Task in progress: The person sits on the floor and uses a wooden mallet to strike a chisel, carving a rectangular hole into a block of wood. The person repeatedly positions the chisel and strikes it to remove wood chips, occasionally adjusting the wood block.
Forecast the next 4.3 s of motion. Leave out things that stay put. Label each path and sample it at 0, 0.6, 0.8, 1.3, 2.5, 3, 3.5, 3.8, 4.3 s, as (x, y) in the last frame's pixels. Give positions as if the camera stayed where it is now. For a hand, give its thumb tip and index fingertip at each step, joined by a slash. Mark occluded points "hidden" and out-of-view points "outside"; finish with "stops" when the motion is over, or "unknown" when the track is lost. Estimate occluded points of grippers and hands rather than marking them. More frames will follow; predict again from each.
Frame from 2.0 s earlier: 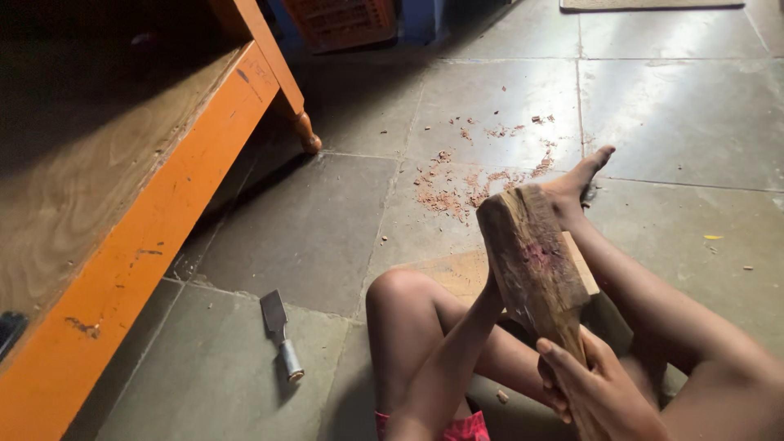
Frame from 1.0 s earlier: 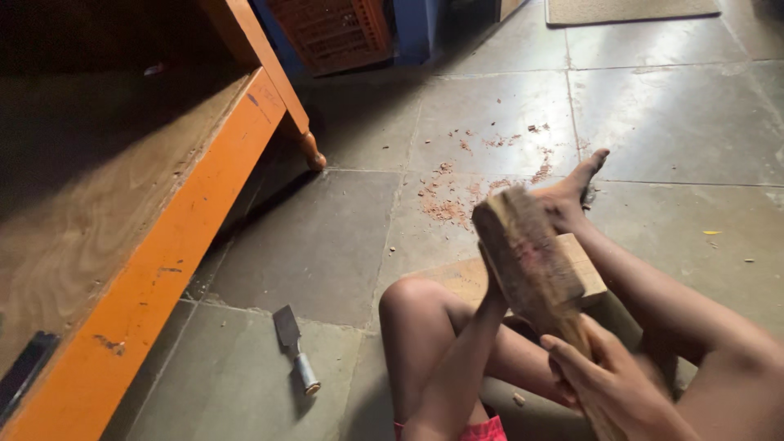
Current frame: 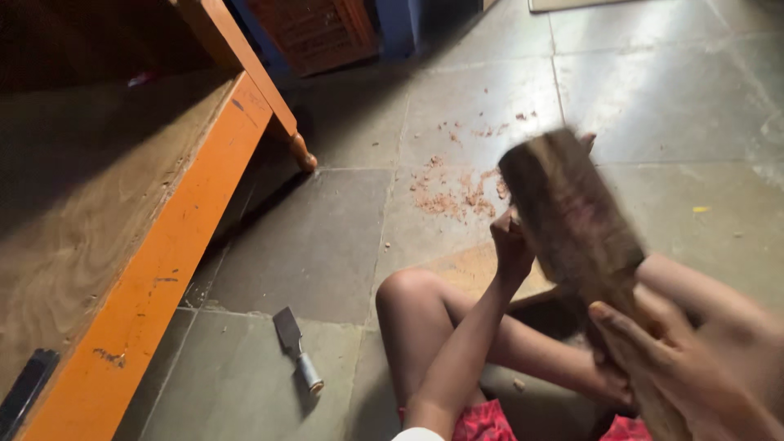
wooden mallet: (581, 230) (624, 206) (587, 248) (610, 245) (772, 200) (588, 306) (573, 297) stops
wooden-handled chisel: (513, 225) (530, 223) (524, 222) (535, 228) (517, 236) (530, 198) (485, 220) (486, 227) (495, 226)
left hand: (536, 217)/(532, 225) (546, 213)/(543, 218) (546, 213)/(541, 217) (557, 219)/(548, 221) (537, 226)/(528, 234) (540, 183)/(535, 185) (504, 199)/(497, 216) (501, 204)/(494, 220) (513, 208)/(508, 220)
right hand: (605, 315)/(601, 315) (598, 295)/(602, 302) (592, 299)/(583, 310) (602, 306)/(599, 323) (743, 291)/(723, 304) (587, 351)/(585, 369) (576, 338)/(572, 352) (576, 337)/(571, 353) (570, 335)/(568, 348)

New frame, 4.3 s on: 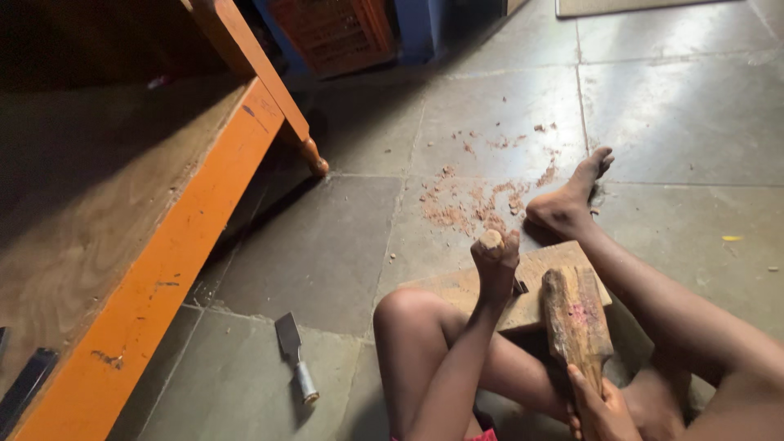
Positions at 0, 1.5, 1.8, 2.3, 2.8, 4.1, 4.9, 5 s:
wooden mallet: (577, 325) (530, 265) (520, 280) (530, 287) (536, 286) (730, 264) (539, 296) (568, 261)
wooden-handled chisel: (496, 251) hidden hidden hidden hidden (519, 259) hidden hidden
left hand: (516, 234)/(510, 246) (522, 238)/(522, 254) (525, 238)/(527, 253) (529, 242)/(525, 257) (527, 240)/(527, 255) (544, 251)/(536, 262) (546, 252)/(542, 254) (545, 252)/(540, 253)
right hand: (574, 371)/(572, 384) (537, 366)/(543, 355) (526, 344)/(535, 348) (533, 347)/(541, 354) (534, 335)/(544, 341) (662, 367)/(671, 373) (551, 370)/(562, 376) (601, 389)/(613, 373)

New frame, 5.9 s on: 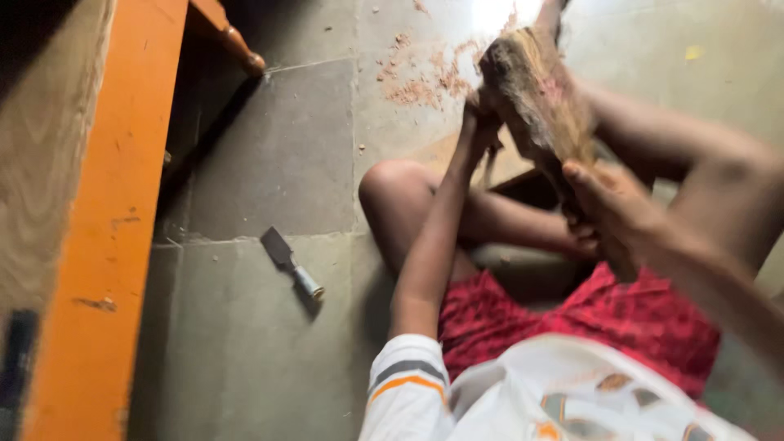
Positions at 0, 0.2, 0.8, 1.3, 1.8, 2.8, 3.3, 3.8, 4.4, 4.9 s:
wooden mallet: (545, 113) (625, 129) (577, 166) (613, 170) (609, 161) (608, 147) (607, 145) (591, 147) (616, 41) outside
wooden-handled chisel: (488, 129) (474, 118) (436, 118) (428, 92) (432, 106) (514, 77) (548, 66) (525, 70) (514, 83) (514, 82)
left hand: (523, 98)/(507, 101) (504, 104)/(490, 102) (434, 107)/(413, 106) (424, 101)/(401, 100) (451, 85)/(429, 83) (609, 49)/(594, 57) (519, 56)/(532, 77) (546, 66)/(533, 66) (531, 62)/(533, 55) (547, 70)/(530, 68)
right hand: (571, 158)/(568, 166) (625, 183)/(622, 189) (582, 215)/(585, 220) (610, 223)/(601, 233) (608, 210)/(598, 225) (612, 199)/(604, 218) (612, 196)/(604, 213) (594, 207)/(598, 206) (621, 154)/(617, 150) (653, 113)/(646, 121)

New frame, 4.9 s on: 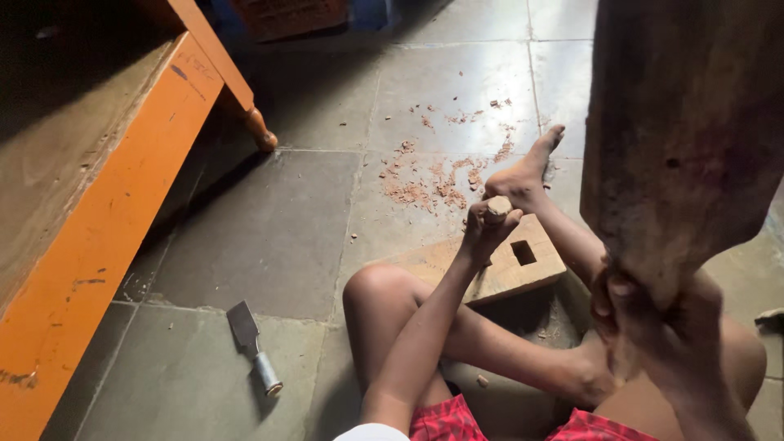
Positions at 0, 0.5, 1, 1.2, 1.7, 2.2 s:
wooden mallet: (680, 147) (686, 100) (627, 152) (618, 185) (656, 171) (675, 152)
right hand: (609, 293)/(603, 296) (622, 263)/(622, 271) (621, 289)/(610, 302) (573, 280)/(565, 296) (584, 277)/(569, 289) (611, 288)/(592, 300)

